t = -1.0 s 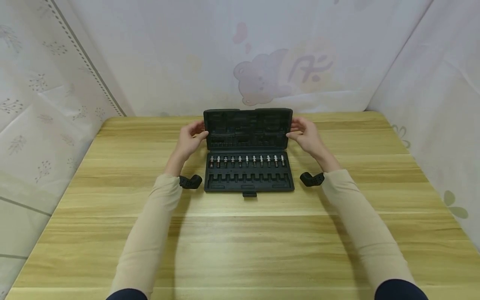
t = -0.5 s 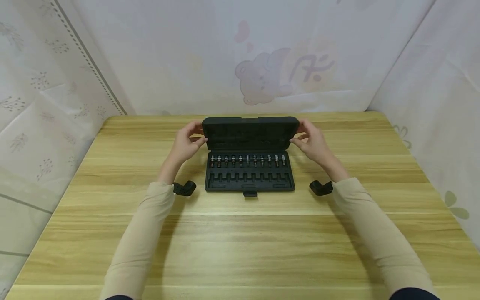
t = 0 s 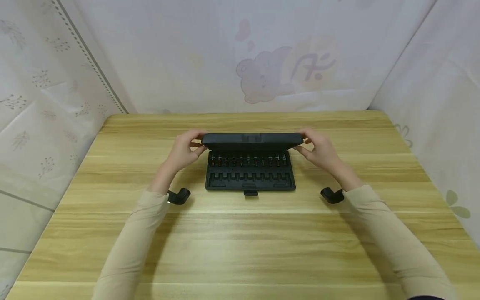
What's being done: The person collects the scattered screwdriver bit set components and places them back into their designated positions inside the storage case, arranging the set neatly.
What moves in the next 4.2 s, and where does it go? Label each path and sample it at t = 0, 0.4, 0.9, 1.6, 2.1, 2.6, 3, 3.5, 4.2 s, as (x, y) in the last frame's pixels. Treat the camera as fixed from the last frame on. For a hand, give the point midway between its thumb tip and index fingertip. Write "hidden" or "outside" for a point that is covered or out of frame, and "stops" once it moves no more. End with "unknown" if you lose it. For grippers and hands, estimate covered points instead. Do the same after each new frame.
black screwdriver bit case: (251, 157) (251, 163) (251, 166) stops
left hand: (216, 141) (213, 151) (213, 163) (214, 171) (215, 171) (220, 171) (255, 178) (257, 185) (256, 181)
right hand: (303, 141) (306, 153) (305, 165) (301, 173) (269, 183) (263, 189) (264, 189) (264, 188) (263, 183)

